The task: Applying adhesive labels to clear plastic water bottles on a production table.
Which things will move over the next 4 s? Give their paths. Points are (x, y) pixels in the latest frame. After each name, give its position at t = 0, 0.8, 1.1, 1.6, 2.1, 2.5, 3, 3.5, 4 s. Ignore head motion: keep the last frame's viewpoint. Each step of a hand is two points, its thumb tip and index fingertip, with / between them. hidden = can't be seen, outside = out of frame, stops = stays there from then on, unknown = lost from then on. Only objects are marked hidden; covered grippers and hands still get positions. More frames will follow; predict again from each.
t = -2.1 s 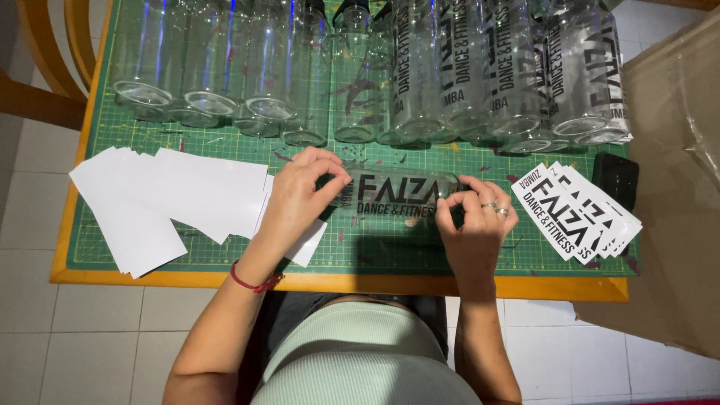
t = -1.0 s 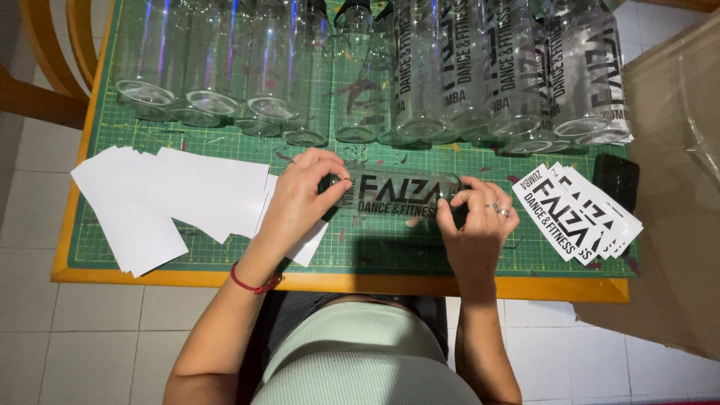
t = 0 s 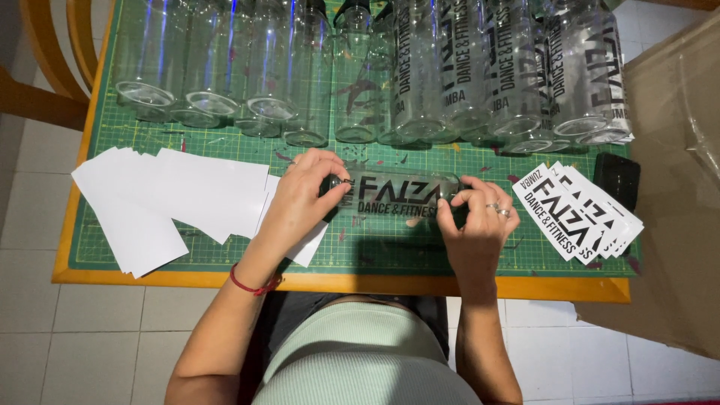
left hand: (347, 189)/(344, 181) (345, 195)/(335, 169) (347, 190)/(335, 174) (347, 189)/(336, 180) (346, 188)/(334, 180) (339, 186)/(333, 182) (333, 191)/(337, 186) stops
right hand: (442, 200)/(455, 209) (442, 203)/(454, 210) (415, 215)/(413, 206) (374, 223)/(375, 193) (435, 221)/(448, 191) (366, 222)/(375, 187) (340, 223)/(350, 183) (388, 197)/(397, 174) (390, 200)/(385, 194)

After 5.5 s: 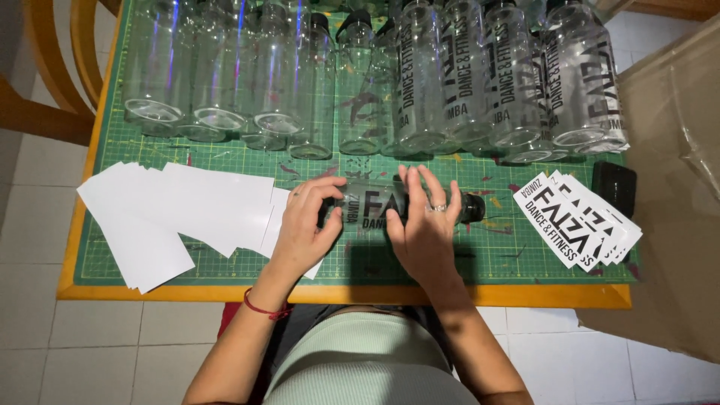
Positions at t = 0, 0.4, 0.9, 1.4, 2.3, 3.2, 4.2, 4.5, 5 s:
left hand: (340, 208)/(341, 199) (338, 208)/(341, 199) (339, 207)/(347, 192) (341, 205)/(351, 186) (342, 205)/(353, 186) (333, 204)/(341, 178) (347, 212)/(358, 189) (346, 214)/(363, 195) (344, 208)/(358, 185)
right hand: (392, 209)/(409, 170) (390, 209)/(408, 166) (447, 195)/(452, 189) (469, 208)/(470, 195) (394, 230)/(433, 187) (329, 231)/(347, 183) (396, 231)/(421, 188) (409, 229)/(437, 189) (417, 220)/(437, 185)

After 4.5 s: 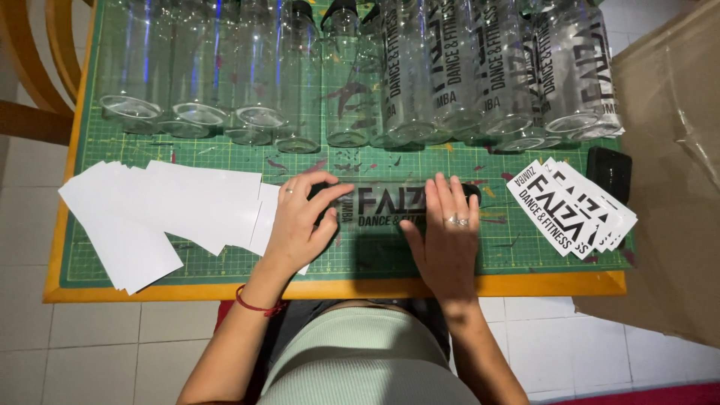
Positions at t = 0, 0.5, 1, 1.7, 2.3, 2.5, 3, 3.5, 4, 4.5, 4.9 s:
transparent FAIZA label: (394, 204) (395, 199) (399, 200) (399, 198) (398, 198) (399, 195) (395, 198) (394, 200) (396, 202) (378, 210) (395, 207)
left hand: (334, 209)/(351, 188) (331, 202)/(346, 178) (392, 194)/(397, 175) (396, 199)/(396, 178) (387, 234)/(396, 175) (397, 211)/(397, 175) (365, 232)/(364, 176) (356, 234)/(358, 180) stops
right hand: (399, 222)/(427, 180) (407, 212)/(427, 176) (413, 193)/(424, 176) (402, 193)/(422, 176) (405, 227)/(419, 171) (413, 205)/(420, 171) (408, 222)/(421, 170) (422, 195)/(440, 164) (429, 193)/(453, 164) (376, 227)/(374, 197) (399, 231)/(422, 182)

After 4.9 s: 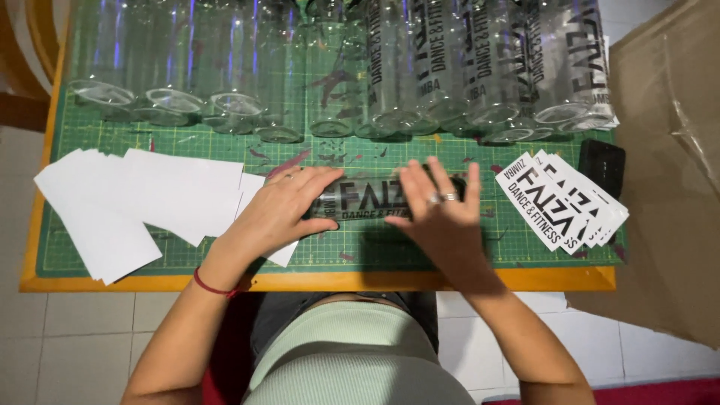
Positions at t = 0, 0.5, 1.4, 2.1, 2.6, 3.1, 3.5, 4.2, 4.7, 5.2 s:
FAIZA label on white backing: (538, 202) (538, 202) (538, 202) (538, 202) (543, 196) (541, 196) (541, 197) (535, 199) (533, 200) (518, 227)
left hand: (339, 230)/(341, 173) (337, 233)/(335, 175) (328, 211)/(331, 187) (323, 226)/(330, 176) (324, 226)/(327, 171) (323, 225)/(325, 170) (320, 225)/(320, 170) (318, 240)/(316, 189) (324, 252)/(325, 208) (325, 259)/(327, 219)
right hand: (381, 223)/(405, 172) (396, 221)/(422, 172) (398, 216)/(423, 174) (401, 226)/(433, 179) (525, 217)/(561, 197) (525, 217)/(552, 201) (527, 219)/(556, 199) (521, 219)/(546, 197) (517, 223)/(543, 200) (494, 268)/(519, 234)

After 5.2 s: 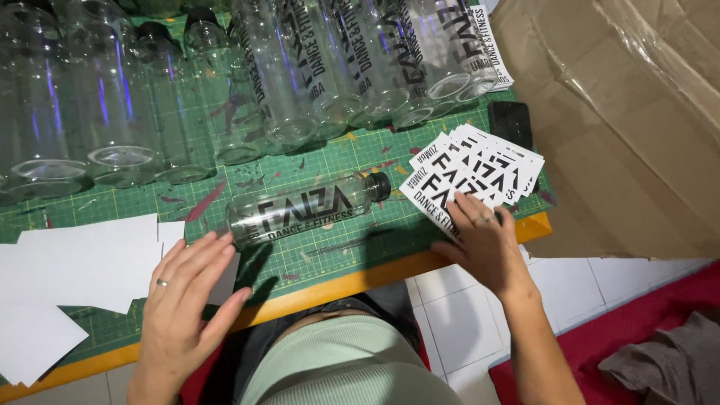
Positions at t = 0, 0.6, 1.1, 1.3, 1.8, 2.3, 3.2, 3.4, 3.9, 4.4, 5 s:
FAIZA label on white backing: (444, 202) (453, 193) (335, 239) (345, 257) (334, 251) (333, 257) (438, 195) (434, 201) (434, 215) (434, 215) (448, 193)
FAIZA label on white backing: (442, 171) (437, 214) (437, 214) (437, 214) (437, 214) (437, 214) hidden hidden hidden hidden hidden
left hand: (248, 290)/(233, 251) (261, 297)/(259, 267) (295, 257)/(311, 242) (321, 271)/(326, 250) (321, 290)/(334, 259) (323, 291)/(325, 267) (276, 291)/(291, 284) (248, 292)/(261, 304) (245, 242)/(226, 202) (276, 232)/(270, 195) (270, 250)/(253, 196)
right hand: (436, 246)/(449, 207) (481, 227)/(472, 211) (369, 280)/(345, 262) (328, 300)/(323, 285) (336, 270)/(336, 261) (322, 281)/(324, 273) (428, 194)/(447, 170) (410, 202)/(413, 191) (373, 201)/(381, 173) (284, 234)/(283, 190) (438, 213)/(475, 190)

